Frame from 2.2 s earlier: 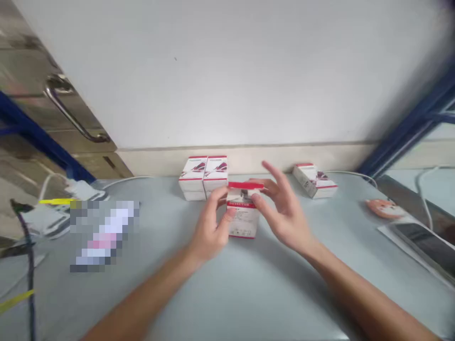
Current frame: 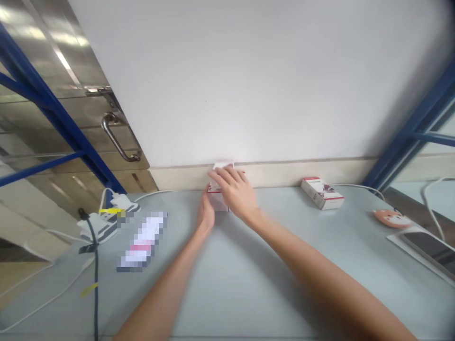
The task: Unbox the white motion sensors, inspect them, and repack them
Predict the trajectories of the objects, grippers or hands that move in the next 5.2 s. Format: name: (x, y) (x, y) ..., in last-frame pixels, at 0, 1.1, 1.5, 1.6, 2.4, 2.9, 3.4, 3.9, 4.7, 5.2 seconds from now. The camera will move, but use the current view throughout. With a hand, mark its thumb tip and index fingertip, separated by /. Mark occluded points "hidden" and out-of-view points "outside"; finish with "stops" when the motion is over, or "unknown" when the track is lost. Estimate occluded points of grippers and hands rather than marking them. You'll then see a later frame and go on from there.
white and red carton: (322, 192) (314, 187) (287, 187) (274, 193) (270, 215) (260, 209) (258, 211) (259, 212) (252, 216) (247, 217)
white motion sensor: hidden hidden hidden hidden hidden hidden (258, 203) (269, 204) (279, 196) (273, 220)
clear plastic bag: hidden hidden hidden hidden hidden hidden (259, 202) (268, 203) (282, 192) (282, 190)
left hand: (204, 195)/(211, 185) (212, 189)/(213, 189) (235, 203)/(229, 197) (255, 214)/(245, 197) (268, 234)/(269, 213) (263, 225)/(261, 205) (256, 220)/(253, 192) (257, 219)/(267, 198) (265, 222)/(264, 201) (273, 221)/(277, 218)
right hand: (219, 188)/(207, 177) (309, 190)/(317, 181) (290, 183)/(283, 178) (280, 191)/(269, 185) (277, 189)/(270, 196) (275, 208)/(266, 206) (272, 210)/(267, 210) (274, 202)/(272, 206) (288, 183)/(286, 187) (298, 171)/(295, 181)

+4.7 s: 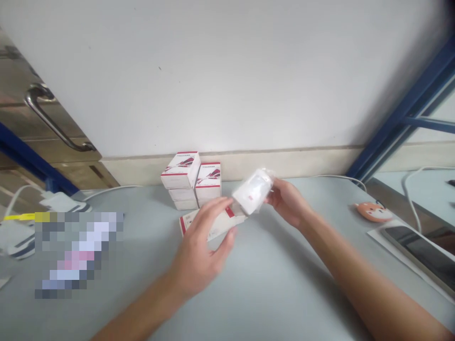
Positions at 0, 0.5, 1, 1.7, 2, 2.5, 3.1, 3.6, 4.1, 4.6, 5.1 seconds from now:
white motion sensor: (252, 192) (241, 224) (239, 232) (233, 226) (237, 233) (248, 241) (253, 242) (252, 243) (249, 238) (245, 236) (247, 244)
left hand: (229, 227)/(228, 201) (239, 226)/(248, 219) (228, 222)/(247, 219) (222, 220)/(242, 217) (227, 225)/(245, 218) (238, 237)/(250, 223) (242, 240)/(244, 242) (240, 237)/(239, 240) (236, 223)/(258, 231) (238, 223)/(255, 232) (238, 234)/(254, 224)
right hand: (263, 177)/(262, 182) (272, 163)/(270, 174) (275, 176)/(276, 173) (244, 192)/(246, 204) (258, 177)/(258, 189) (296, 156)/(295, 168) (297, 157)/(294, 170) (301, 156)/(298, 169) (300, 155)/(297, 168) (319, 154)/(316, 165) (309, 161)/(309, 164)

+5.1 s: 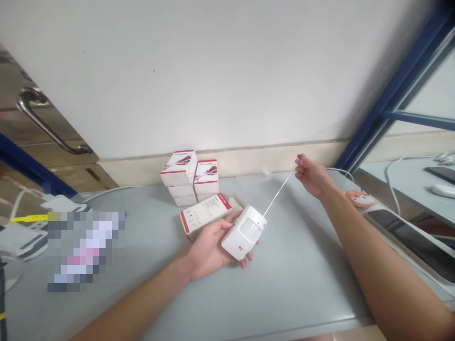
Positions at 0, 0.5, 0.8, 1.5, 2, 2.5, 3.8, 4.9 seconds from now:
white and red carton: (205, 215) (205, 215) (205, 215) (205, 215) (205, 215) (214, 211) (199, 215) (199, 215)
white motion sensor: (245, 233) (236, 227) (224, 216) (215, 205) (242, 177) (290, 164) (287, 188) (238, 212)
clear plastic bag: (255, 180) (255, 180) (255, 180) (255, 180) (255, 180) (255, 180) (255, 202) (211, 175)
left hand: (235, 223)/(250, 214) (227, 216)/(239, 212) (217, 206)/(230, 204) (208, 196)/(225, 195) (205, 195)/(208, 185) (219, 215)/(229, 208) (247, 193)/(266, 201) (209, 174)/(223, 174)
right hand: (299, 154)/(299, 158) (282, 156)/(287, 164) (249, 174)/(254, 183) (229, 192)/(223, 192) (248, 172)/(249, 176) (290, 153)/(290, 159) (281, 172)/(273, 180) (229, 191)/(241, 191)

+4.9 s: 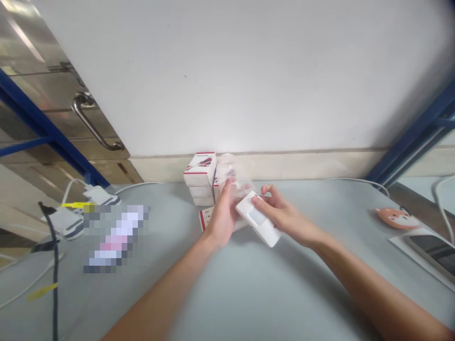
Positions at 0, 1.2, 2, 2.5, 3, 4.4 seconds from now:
white motion sensor: (259, 219) (276, 214) (277, 214) (278, 217) (276, 207) (277, 215)
clear plastic bag: (231, 178) (276, 201) (279, 209) (280, 212) (278, 205) (278, 212)
left hand: (231, 178)/(244, 178) (285, 226)/(279, 203) (283, 226)/(271, 207) (287, 236)/(272, 223) (277, 220)/(268, 200) (282, 235)/(272, 209)
right hand: (252, 197)/(261, 197) (296, 224)/(270, 204) (293, 222)/(278, 219) (286, 221)/(291, 226) (298, 220)/(275, 194) (283, 244)/(261, 224)

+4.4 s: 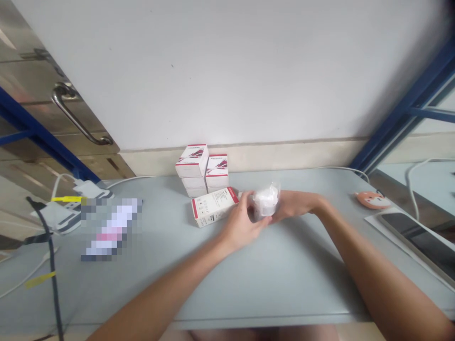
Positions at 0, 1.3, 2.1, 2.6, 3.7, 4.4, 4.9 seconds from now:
white motion sensor: (265, 202) (234, 178) (250, 182) (247, 184) (238, 178) (238, 191) (247, 180)
clear plastic bag: (266, 199) (239, 177) (250, 181) (249, 183) (240, 178) (238, 188) (248, 178)
left hand: (270, 219)/(261, 197) (242, 178)/(244, 169) (247, 195)/(234, 177) (250, 190)/(240, 173) (237, 173)/(229, 195) (232, 171)/(237, 188) (256, 194)/(250, 186)
right hand: (270, 227)/(251, 211) (259, 173)/(252, 164) (269, 170)/(273, 173) (264, 175)/(269, 178) (258, 178)/(261, 188) (249, 207)/(244, 212) (240, 204)/(256, 163)

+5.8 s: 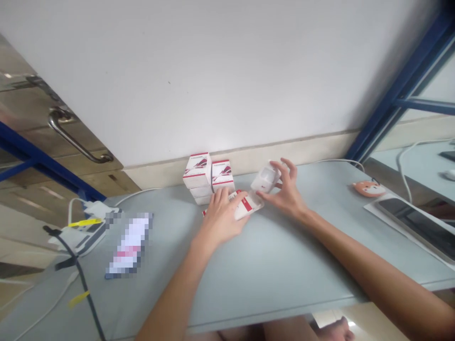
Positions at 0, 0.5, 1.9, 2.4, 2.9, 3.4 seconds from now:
white and red carton: (233, 207) (245, 206) (262, 200) (264, 204) (263, 204) (255, 176)
left hand: (246, 214)/(248, 194) (255, 208)/(248, 179) (263, 208)/(252, 189) (262, 209)/(245, 186) (260, 206)/(252, 187) (185, 185)/(178, 176)
right hand: (258, 194)/(270, 164) (258, 191)/(275, 155) (265, 183)/(264, 165) (268, 184)/(264, 185) (264, 190)/(258, 184) (261, 186)/(266, 166)

